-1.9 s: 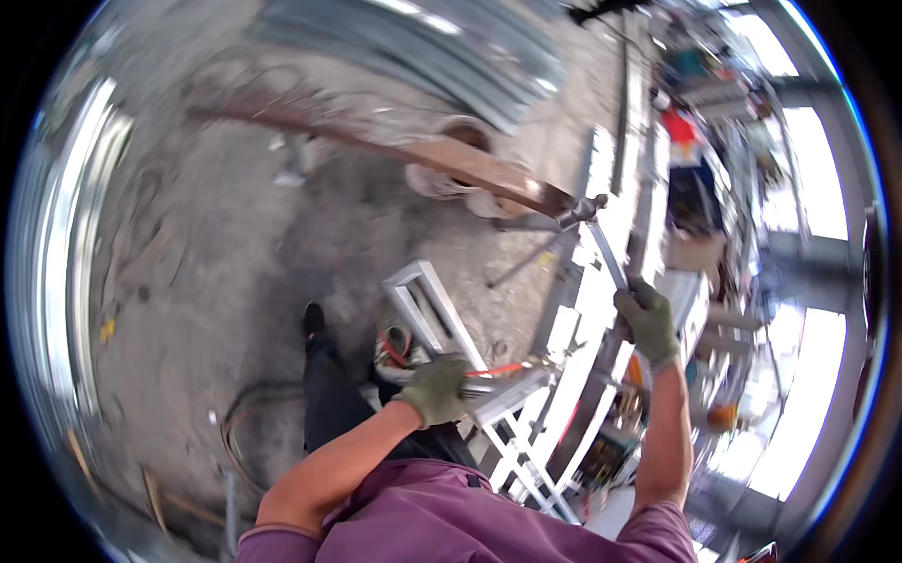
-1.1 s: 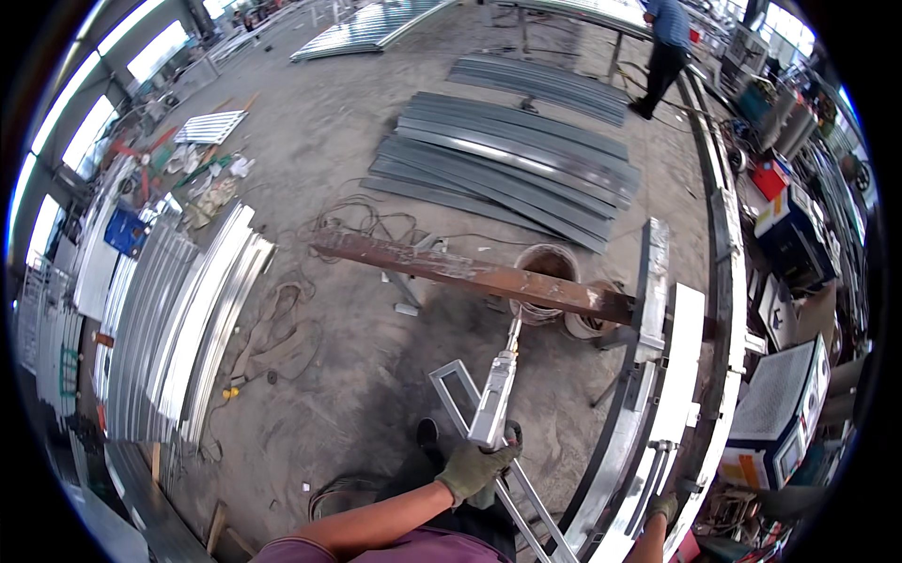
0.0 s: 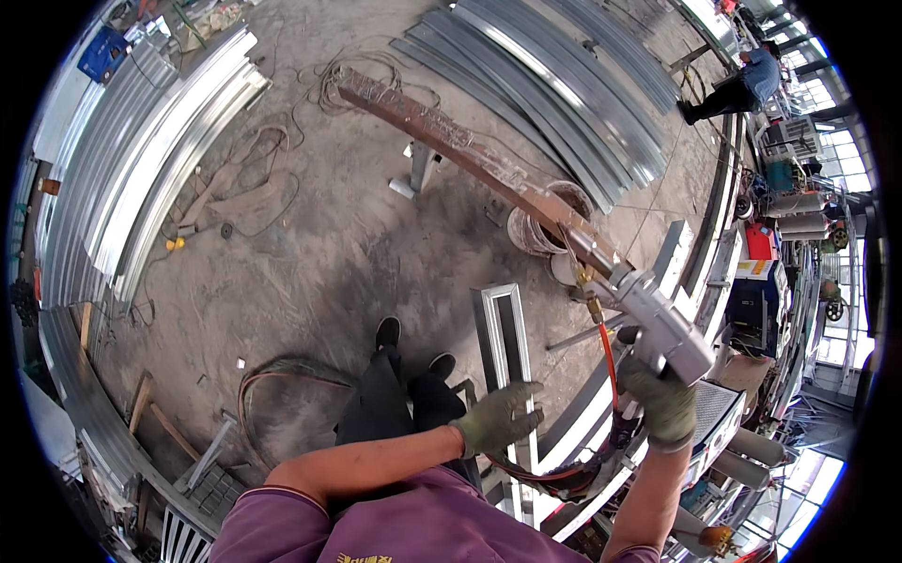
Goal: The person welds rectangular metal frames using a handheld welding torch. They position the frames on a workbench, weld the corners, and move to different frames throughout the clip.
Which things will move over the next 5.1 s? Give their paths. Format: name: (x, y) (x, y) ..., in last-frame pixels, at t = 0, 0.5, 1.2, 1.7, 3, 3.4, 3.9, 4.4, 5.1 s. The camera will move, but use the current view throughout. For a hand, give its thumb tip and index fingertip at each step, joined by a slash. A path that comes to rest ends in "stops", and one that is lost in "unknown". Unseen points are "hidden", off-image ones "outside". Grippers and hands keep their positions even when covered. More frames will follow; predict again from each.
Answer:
handheld welding torch: (651, 318) (604, 313) (577, 335) (575, 333) (577, 334) (580, 335) (582, 337) (582, 339) (629, 357)
left hand: (539, 419)/(540, 388) (524, 414)/(530, 383) (528, 414)/(531, 387) (530, 412)/(532, 388) (526, 411)/(530, 390) (525, 411)/(532, 388) (523, 411)/(531, 389) (524, 410)/(531, 391) (515, 420)/(521, 395)
right hand: (628, 361)/(632, 337) (599, 361)/(600, 332) (585, 363)/(582, 344) (583, 361)/(582, 346) (583, 360)/(584, 349) (585, 360)/(588, 351) (588, 361)/(592, 354) (588, 364)/(592, 358) (603, 395)/(608, 382)

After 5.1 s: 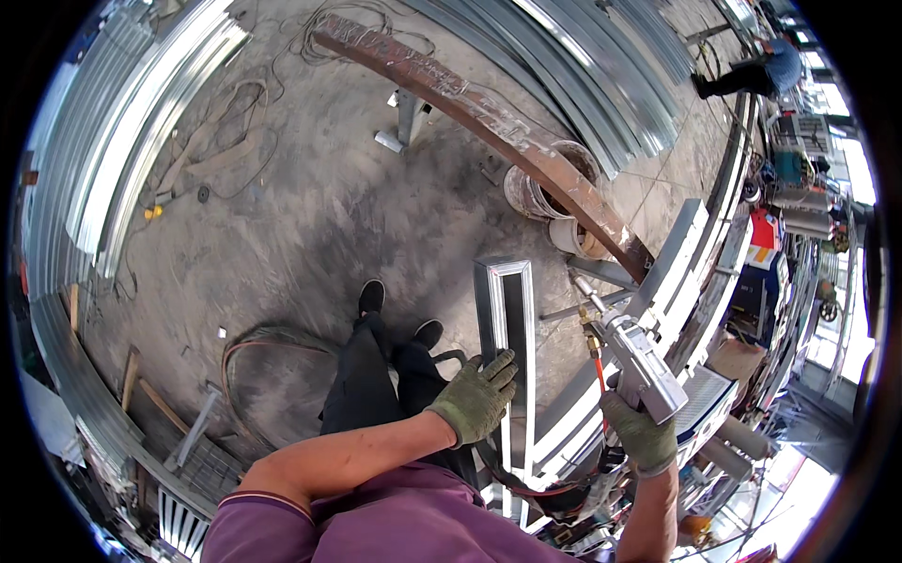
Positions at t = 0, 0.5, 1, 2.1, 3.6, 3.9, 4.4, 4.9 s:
handheld welding torch: (637, 359) (567, 405) (585, 398) (416, 430) (387, 278) stops
left hand: (502, 412)/(510, 383) (495, 424)/(508, 395) (506, 452)/(509, 443) (331, 370)/(323, 346) (297, 216)/(287, 204) (300, 216)/(289, 203) (297, 214)/(287, 199) (289, 215)/(281, 199)
right hand: (604, 401)/(611, 385) (534, 429)/(543, 418) (547, 412)/(565, 400) (407, 398)/(409, 392) (387, 236)/(386, 245) stops

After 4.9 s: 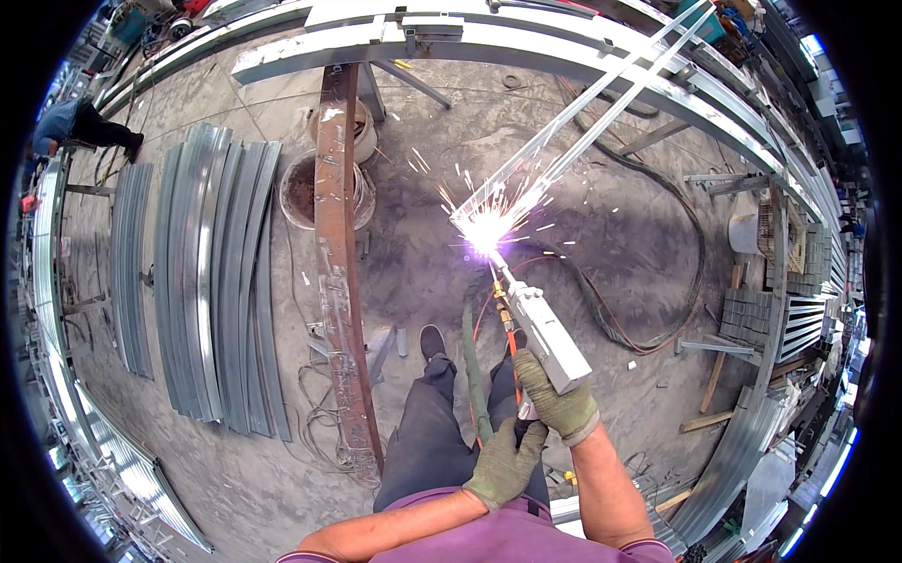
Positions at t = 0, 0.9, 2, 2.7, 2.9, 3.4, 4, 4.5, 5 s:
handheld welding torch: (543, 332) (542, 339) (600, 340) (600, 301) (589, 293) (545, 287) (520, 295) (515, 286) (514, 286)
left hand: (542, 426)/(530, 431) (541, 431)/(529, 436) (573, 429)/(559, 423) (507, 356)/(494, 336) (481, 320)/(476, 301) (491, 312)/(491, 281) (497, 328)/(502, 292) stops
right hand: (516, 366)/(521, 347) (514, 373)/(519, 357) (573, 377)/(577, 357) (574, 327)/(576, 304) (561, 314)/(563, 300) (514, 306)/(519, 295) (497, 305)/(502, 300) (491, 298)/(497, 289) (489, 298)/(495, 287)

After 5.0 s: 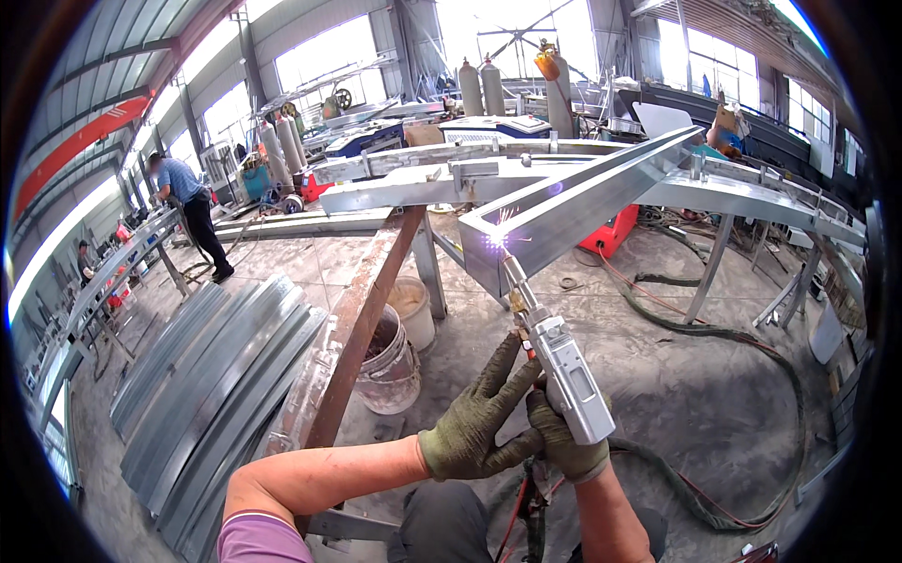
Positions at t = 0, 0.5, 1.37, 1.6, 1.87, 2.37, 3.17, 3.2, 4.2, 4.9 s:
left hand: (537, 440)/(539, 354) (537, 443)/(540, 362) (537, 444)/(538, 362) (539, 444)/(540, 362) (537, 444)/(537, 361) (538, 444)/(536, 363) (536, 445)/(535, 366) (537, 445)/(534, 367) (534, 447)/(534, 371) (538, 451)/(535, 374)
right hand: (529, 404)/(536, 385) (536, 401)/(535, 386) (533, 403)/(533, 391) (535, 404)/(534, 396) (533, 404)/(531, 399) (532, 405)/(532, 402) (531, 413)/(536, 408) stops

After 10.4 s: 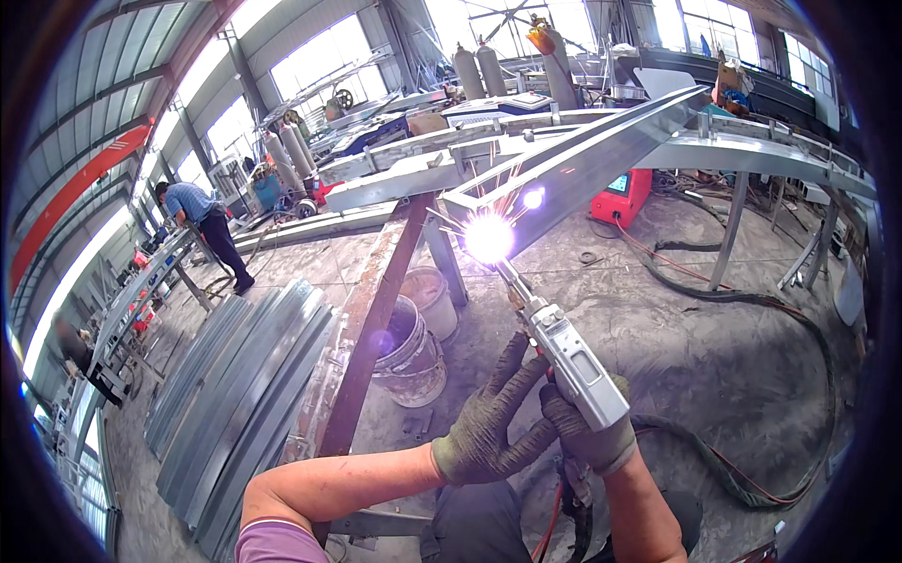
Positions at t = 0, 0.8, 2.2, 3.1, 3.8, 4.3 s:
handheld welding torch: (568, 359) (580, 377) (574, 376) (573, 375) (544, 403) (547, 397)
left hand: (550, 428)/(543, 352) (560, 447)/(558, 369) (559, 445)/(553, 367) (560, 445)/(554, 368) (520, 376)/(509, 375) (517, 372)/(511, 358)
right hand: (544, 399)/(548, 388) (553, 417)/(559, 402) (548, 417)/(552, 408) (547, 417)/(551, 411) (536, 435)/(536, 419) (538, 428)/(537, 411)

